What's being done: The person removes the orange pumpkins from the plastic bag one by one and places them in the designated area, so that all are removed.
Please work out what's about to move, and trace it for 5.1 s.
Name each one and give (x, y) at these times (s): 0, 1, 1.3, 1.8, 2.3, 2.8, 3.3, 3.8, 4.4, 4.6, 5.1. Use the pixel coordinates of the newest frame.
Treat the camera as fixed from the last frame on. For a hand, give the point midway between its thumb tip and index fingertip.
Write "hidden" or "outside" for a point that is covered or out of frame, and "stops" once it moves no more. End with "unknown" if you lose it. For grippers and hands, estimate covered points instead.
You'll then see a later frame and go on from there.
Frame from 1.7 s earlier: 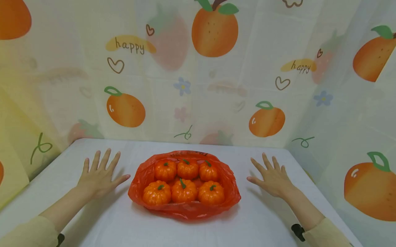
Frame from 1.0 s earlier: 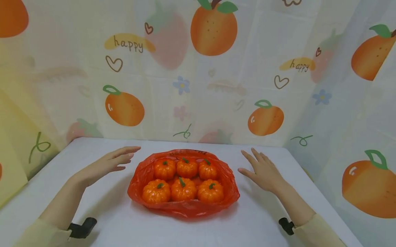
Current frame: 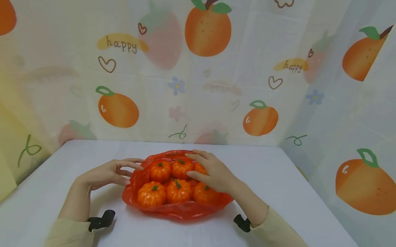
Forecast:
small orange pumpkin: (152, 195) (152, 195) (150, 194) (150, 195) (150, 194) (151, 185) (167, 172) (188, 159) (215, 147) (221, 145) (232, 145)
right hand: (183, 164) (149, 187) (145, 193) (146, 194) (146, 194) (147, 183) (162, 170) (183, 158) (211, 146) (217, 144) (227, 144)

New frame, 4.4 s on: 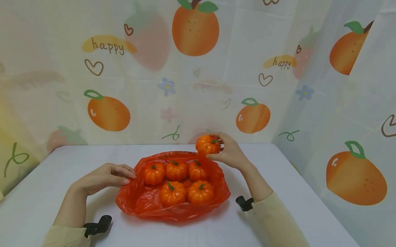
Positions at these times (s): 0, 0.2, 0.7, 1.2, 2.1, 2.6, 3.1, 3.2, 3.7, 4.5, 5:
small orange pumpkin: (208, 146) (214, 144) (225, 144) (230, 149) (233, 153) (234, 157) stops
right hand: (204, 146) (210, 144) (221, 143) (226, 147) (229, 151) (230, 155) (230, 155) (230, 155) (230, 155) (231, 142) (223, 139)

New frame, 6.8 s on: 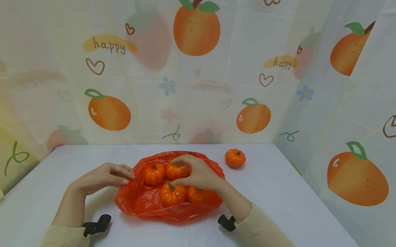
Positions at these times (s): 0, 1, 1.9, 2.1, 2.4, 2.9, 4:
small orange pumpkin: (173, 194) (173, 194) (172, 194) (172, 194) (171, 193) (171, 191) (180, 173)
right hand: (168, 173) (165, 188) (167, 193) (167, 194) (166, 193) (165, 188) (176, 172)

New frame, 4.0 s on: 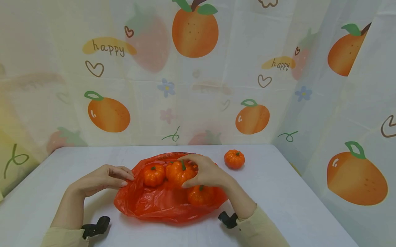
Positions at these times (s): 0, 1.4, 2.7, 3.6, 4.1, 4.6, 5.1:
small orange pumpkin: (180, 174) (203, 159) (234, 146) (253, 146) (258, 150) (258, 154) (257, 158)
right hand: (176, 173) (198, 157) (229, 143) (249, 143) (254, 147) (255, 151) (253, 155)

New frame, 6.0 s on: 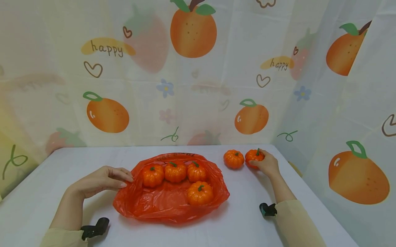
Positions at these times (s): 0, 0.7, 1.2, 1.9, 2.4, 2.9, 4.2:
right hand: (251, 155) (254, 152) (258, 147) (245, 147) (230, 152) (214, 159) (193, 183)

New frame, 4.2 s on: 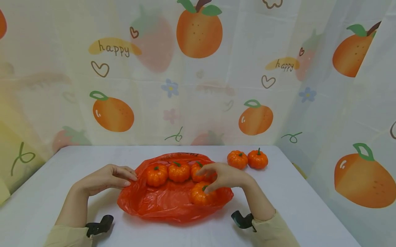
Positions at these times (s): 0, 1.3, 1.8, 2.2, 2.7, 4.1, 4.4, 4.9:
small orange pumpkin: (203, 194) (203, 194) (203, 194) (202, 191) (201, 186) (213, 163) (218, 157) (231, 148)
right hand: (196, 183) (199, 194) (198, 193) (197, 189) (196, 184) (206, 162) (212, 156) (225, 145)

